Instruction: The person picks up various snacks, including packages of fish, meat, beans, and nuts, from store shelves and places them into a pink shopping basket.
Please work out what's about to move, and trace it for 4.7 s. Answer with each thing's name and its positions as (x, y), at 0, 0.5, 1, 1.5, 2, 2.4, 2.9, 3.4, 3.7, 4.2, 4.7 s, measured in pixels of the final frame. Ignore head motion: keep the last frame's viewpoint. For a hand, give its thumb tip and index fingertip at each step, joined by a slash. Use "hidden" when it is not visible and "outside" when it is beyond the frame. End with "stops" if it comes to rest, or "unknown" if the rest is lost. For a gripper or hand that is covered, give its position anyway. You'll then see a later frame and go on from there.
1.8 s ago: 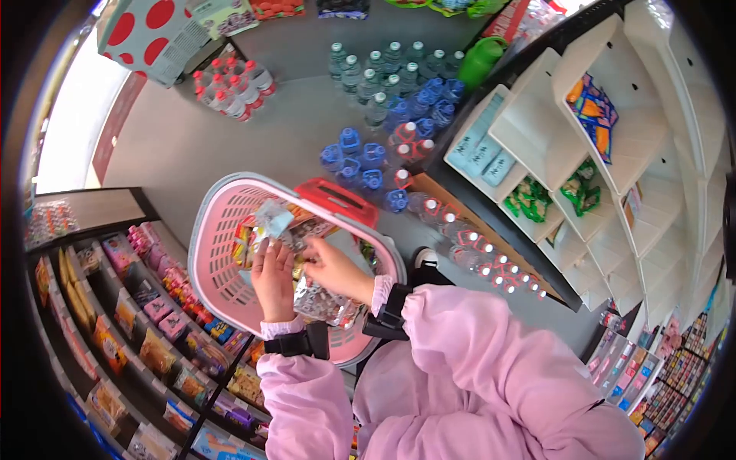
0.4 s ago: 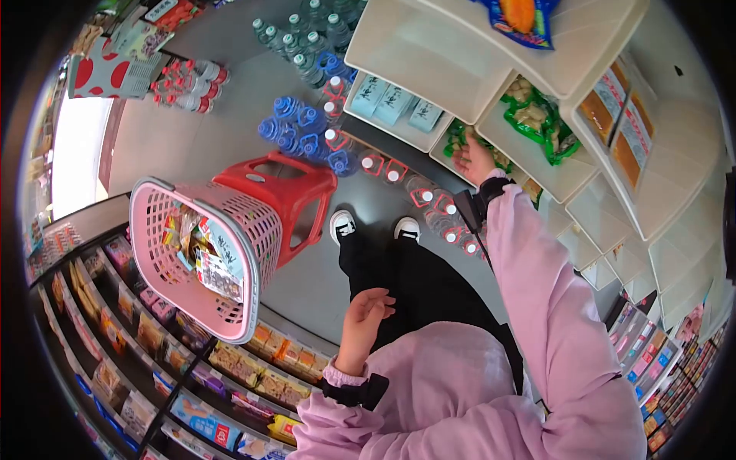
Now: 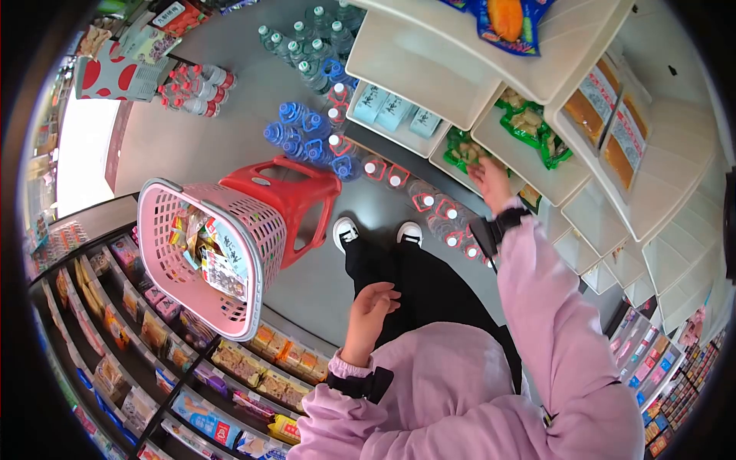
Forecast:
green vacuum snack pack: (475, 159) (417, 268) (272, 292) (199, 252) (182, 227) stops
green vacuum snack pack: hidden hidden hidden hidden hidden hidden hidden (486, 159) (494, 167) (298, 274) (211, 294)
left hand: (386, 298)/(391, 286) (361, 300)/(385, 289) (242, 331)/(244, 311) (179, 274)/(180, 267) (177, 263)/(182, 254) (196, 278)/(196, 264) (341, 269)/(345, 253) (354, 296)/(357, 285) (364, 297)/(369, 284) (281, 293)/(303, 274) (195, 313)/(196, 297)
right hand: (481, 159)/(479, 160) (451, 299)/(441, 292) (260, 327)/(267, 322) (180, 258)/(184, 255) (223, 268)/(226, 262) (301, 254)/(301, 250) (467, 194)/(467, 193) (487, 163)/(494, 160) (499, 175)/(503, 172) (314, 324)/(307, 312) (206, 297)/(214, 280)

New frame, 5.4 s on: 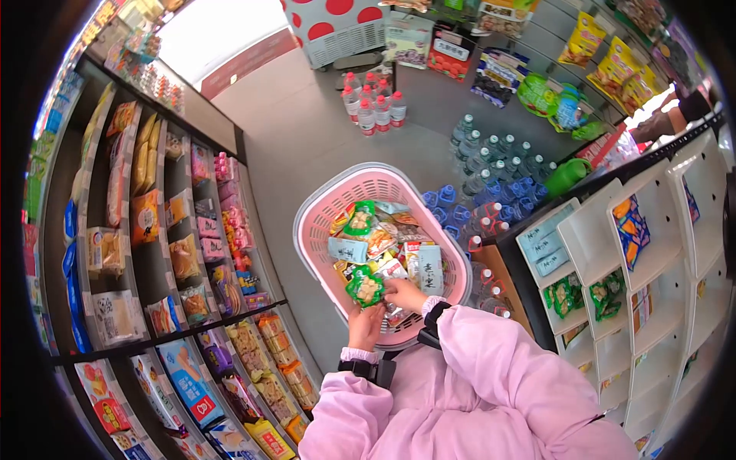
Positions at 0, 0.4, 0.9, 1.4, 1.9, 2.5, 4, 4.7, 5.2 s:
green vacuum snack pack: hidden hidden hidden (566, 306) (559, 300) (556, 321) (405, 271) stops
left hand: (375, 307)/(369, 296) (404, 311)/(403, 300) (507, 321)/(508, 314) (516, 341)/(516, 335) (488, 355)/(487, 350) (515, 340)/(515, 334) (435, 304)/(435, 294) (549, 384)/(551, 377) (557, 386)/(556, 383)
right hand: (385, 297)/(382, 285) (443, 310)/(438, 303) (549, 331)/(546, 326) (558, 316)/(559, 313) (558, 302)/(554, 303) (564, 332)/(564, 333) (489, 320)/(481, 317) (558, 397)/(554, 395) (558, 387)/(556, 384)

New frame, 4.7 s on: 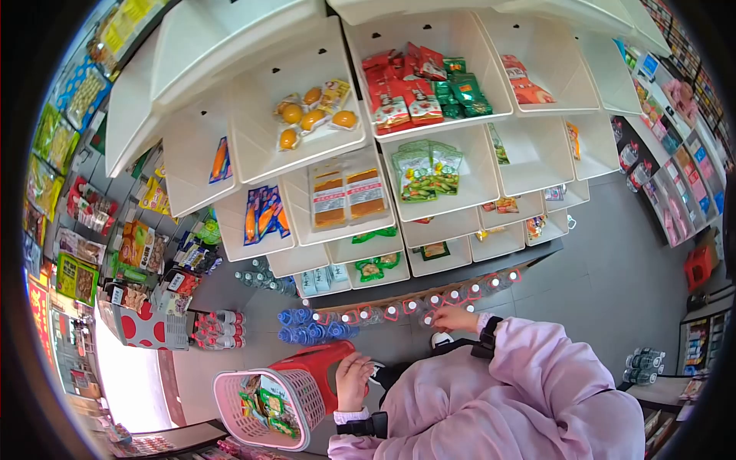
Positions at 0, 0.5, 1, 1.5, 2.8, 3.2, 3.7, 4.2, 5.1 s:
flat dark green dried tofu packet: (435, 250) (435, 250) (435, 250) (427, 244) (402, 323) (329, 368) (258, 410) (243, 400) (252, 400)
left hand: (358, 363)/(360, 354) (404, 333)/(407, 327) (406, 357)/(409, 352) (406, 368)/(409, 364) (399, 339)/(404, 331) (333, 384)/(329, 371) (264, 424)/(261, 418) (258, 413)/(257, 409) (370, 379)/(372, 368)
right hand: (435, 324)/(432, 327) (460, 294)/(457, 294) (442, 261)/(440, 257) (433, 256)/(427, 253) (426, 352)/(415, 349) (348, 362)/(345, 347) (262, 407)/(264, 404) (279, 394)/(278, 388) (448, 357)/(443, 352)

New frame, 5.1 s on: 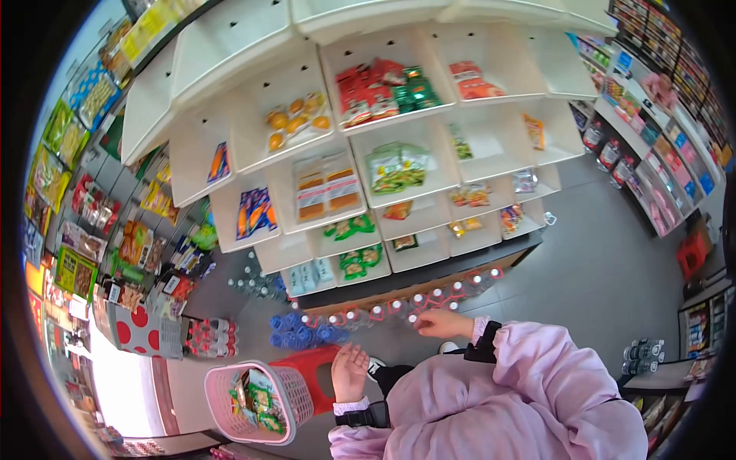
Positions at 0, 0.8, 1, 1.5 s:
left hand: (346, 354)/(348, 345) (371, 332)/(374, 324) (341, 336)/(344, 328) (316, 325)/(321, 319)
right hand: (420, 333)/(416, 329) (474, 312)/(469, 309) (451, 305)/(447, 302) (427, 300)/(425, 297)

